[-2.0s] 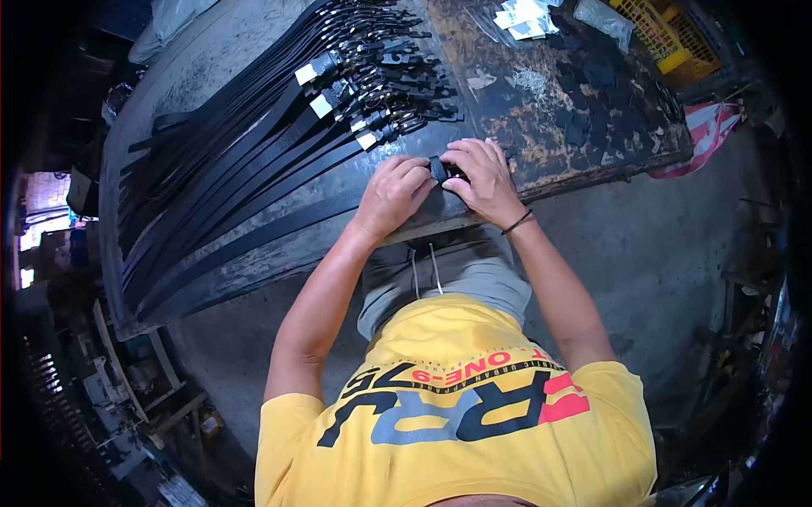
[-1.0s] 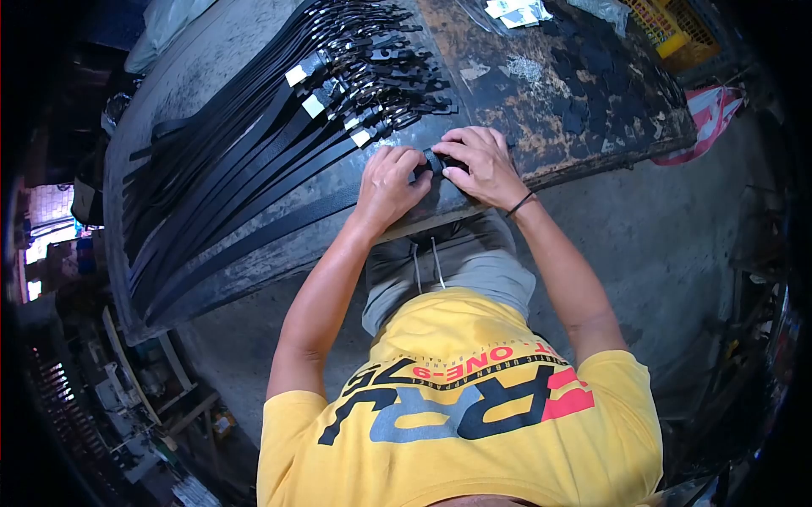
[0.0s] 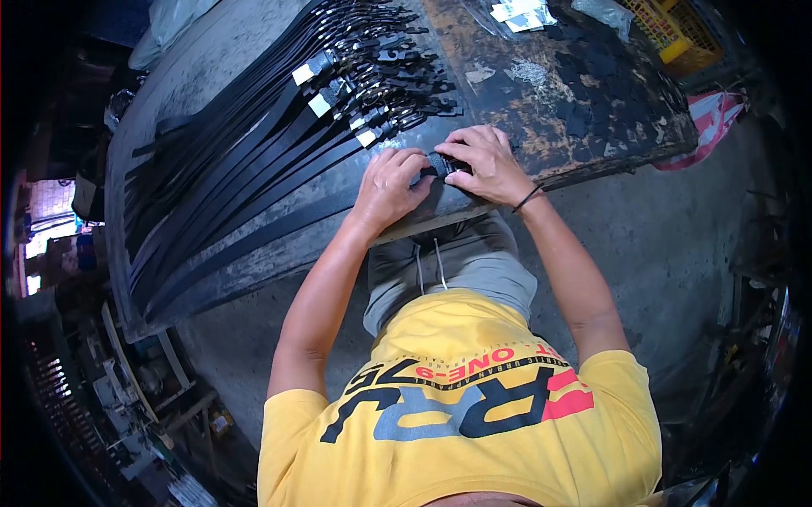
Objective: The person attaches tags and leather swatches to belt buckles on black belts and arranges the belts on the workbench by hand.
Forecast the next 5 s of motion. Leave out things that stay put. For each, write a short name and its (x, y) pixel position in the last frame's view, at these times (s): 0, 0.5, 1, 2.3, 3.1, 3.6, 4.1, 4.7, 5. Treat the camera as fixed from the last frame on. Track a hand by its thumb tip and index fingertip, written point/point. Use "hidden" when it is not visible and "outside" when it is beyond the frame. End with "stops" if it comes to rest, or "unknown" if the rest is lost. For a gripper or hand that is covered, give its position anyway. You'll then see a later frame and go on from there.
black belt with buckle: (301, 215) (299, 217) (300, 215) (294, 222) (294, 208) (246, 175) (248, 168) stops
black belt with buckle: hidden hidden hidden (236, 82) (236, 82) (236, 82) (236, 82) (233, 78) (130, 117)
left hand: (426, 180)/(426, 165) (418, 183)/(417, 168) (423, 181)/(426, 151) (415, 198)/(403, 153) (132, 318)/(118, 292) (178, 255)/(162, 256) (184, 245)/(170, 252) (168, 187)/(155, 183) (205, 88)/(179, 74)
right hand: (455, 178)/(442, 150) (453, 179)/(442, 148) (452, 182)/(442, 150) (457, 176)/(448, 138) (523, 55)/(507, 12) (352, 91)/(337, 52) (360, 2)/outside outside outside

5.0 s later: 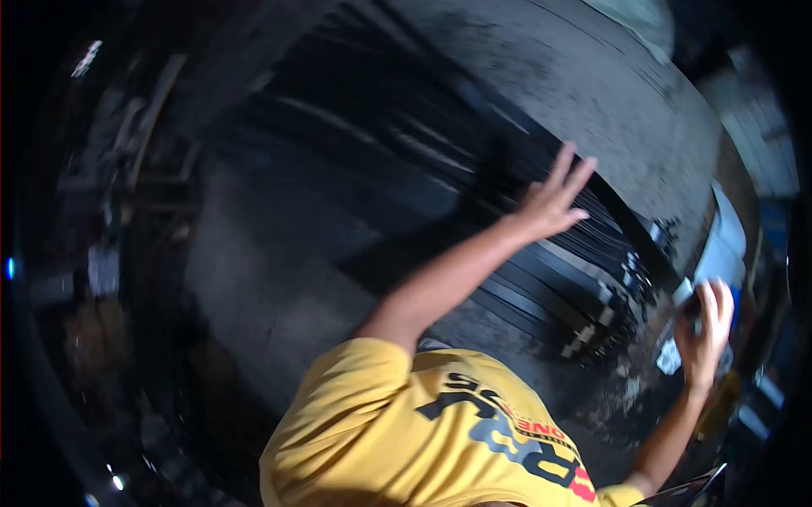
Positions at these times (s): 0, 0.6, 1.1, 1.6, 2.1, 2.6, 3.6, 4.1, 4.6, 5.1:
black belt with buckle: (539, 137) (479, 259) (440, 284) (487, 326) (494, 334) (502, 344) (495, 342) (499, 354) (512, 355) (519, 361)
black leather swatch: hidden hidden hidden hidden hidden (626, 425) (519, 373) (536, 374) (553, 375) (572, 376)
left hand: (583, 220)/(589, 160) (296, 132)/(301, 111) (250, 165)/(257, 140) (518, 361)/(528, 347) (552, 390)/(568, 375) (554, 402)/(557, 393) (521, 373)/(521, 365) (545, 383)/(558, 370) (554, 380)/(555, 372) (575, 378)/(570, 375)
right hand: (690, 315)/(702, 282) (669, 461)/(687, 443) (560, 401)/(575, 382) (562, 401)/(582, 389) (625, 454)/(624, 450) (624, 426)/(631, 422) (575, 392)/(572, 386) (590, 406)/(591, 400) (620, 421)/(621, 416) (671, 360)/(680, 350)

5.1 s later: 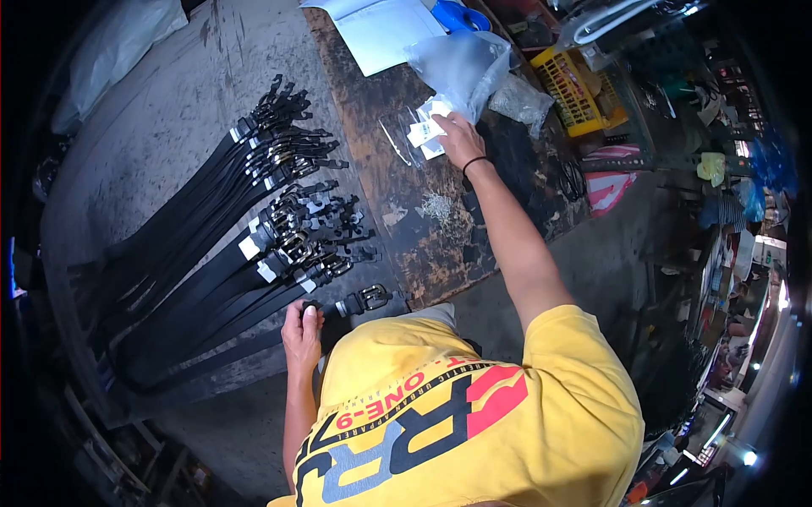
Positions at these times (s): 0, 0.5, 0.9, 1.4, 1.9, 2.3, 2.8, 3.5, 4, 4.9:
black leather swatch: (310, 307) (306, 296) (324, 292) (402, 292) (371, 283) (372, 280) (368, 271) (355, 294) (339, 291) (365, 307)
grey paper tag: hidden (437, 134) (417, 207) (417, 288) (421, 270) (401, 272) (393, 282) (361, 289) (343, 305) (367, 303)
left hand: (310, 307)/(312, 306) (308, 297)/(310, 291) (331, 303)/(330, 294) (403, 307)/(407, 298) (365, 285)/(372, 271) (366, 285)/(365, 274) (362, 272)/(360, 262) (355, 292)/(360, 290) (337, 287)/(343, 287) (361, 302)/(372, 288)
right hand: (439, 136)/(435, 117) (442, 140)/(441, 126) (442, 204)/(440, 196) (427, 290)/(422, 284) (440, 267)/(437, 253) (416, 262)/(409, 247) (405, 267)/(395, 259) (391, 273)/(385, 265) (421, 209)/(421, 205) (400, 281)/(388, 273)

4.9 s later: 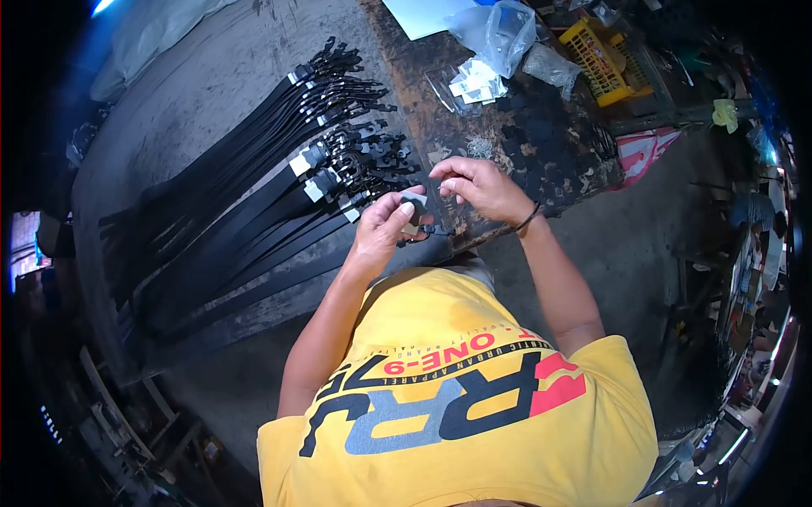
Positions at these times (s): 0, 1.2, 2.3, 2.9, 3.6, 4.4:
grey paper tag: (414, 207) (416, 201) (404, 193) (410, 198) (408, 197) (420, 206)
left hand: (408, 202)/(419, 194) (412, 208)/(417, 194) (399, 198)/(402, 193) (410, 207)/(411, 202) stops
right hand: (447, 184)/(435, 179) (437, 189)/(427, 180) (418, 201)/(414, 195) (428, 190)/(424, 186) (422, 194)/(417, 189) (426, 208)/(419, 189)

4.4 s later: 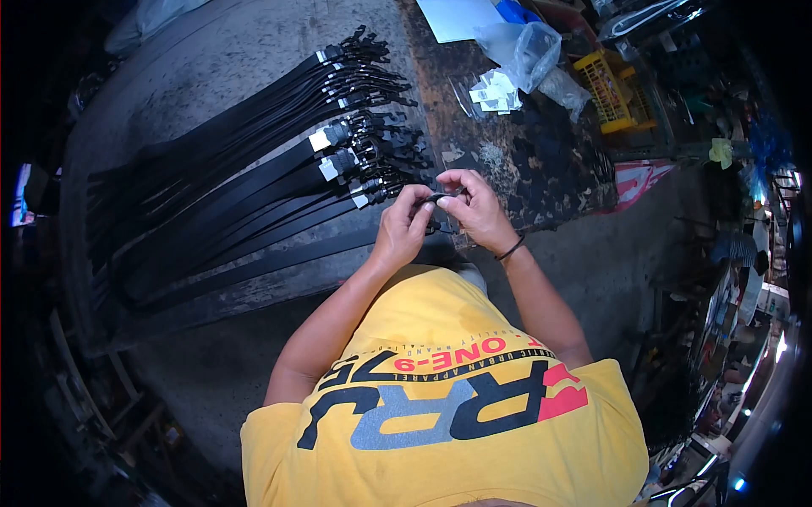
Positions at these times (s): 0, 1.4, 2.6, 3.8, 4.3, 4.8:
black belt with buckle: (285, 256) (285, 256) (274, 261) (274, 267) (270, 270) (277, 265)
black leather swatch: (434, 199) (442, 280) (389, 226) (383, 241) (376, 242) (385, 234)
grey paper tag: (440, 196) (445, 281) hidden (377, 253) (382, 245) (387, 238)
left hand: (428, 204)/(427, 194) (442, 285)/(447, 279) (392, 224)/(387, 222) (395, 222)/(392, 228) (384, 237)/(380, 229) (392, 231)/(390, 224)
right hand: (447, 199)/(442, 180) (460, 271)/(461, 272) (408, 237)/(401, 210) (422, 228)/(421, 225) (423, 227)/(420, 224) (410, 230)/(412, 224)

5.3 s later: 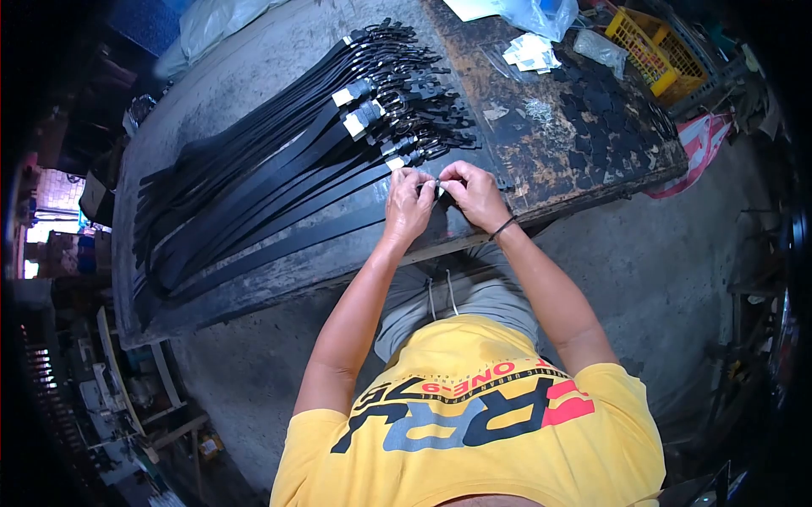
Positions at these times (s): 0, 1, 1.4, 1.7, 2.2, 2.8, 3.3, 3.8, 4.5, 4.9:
grey paper tag: (431, 193) hidden hidden hidden (424, 213) hidden hidden hidden hidden hidden
right hand: (446, 182)/(446, 177) (448, 183)/(446, 176) (446, 184)/(442, 175) (443, 186)/(441, 182) (457, 179)/(454, 171) (456, 200)/(459, 188) (447, 187)/(441, 174) (454, 182)/(452, 177) (455, 194)/(455, 185) (455, 197)/(449, 176)

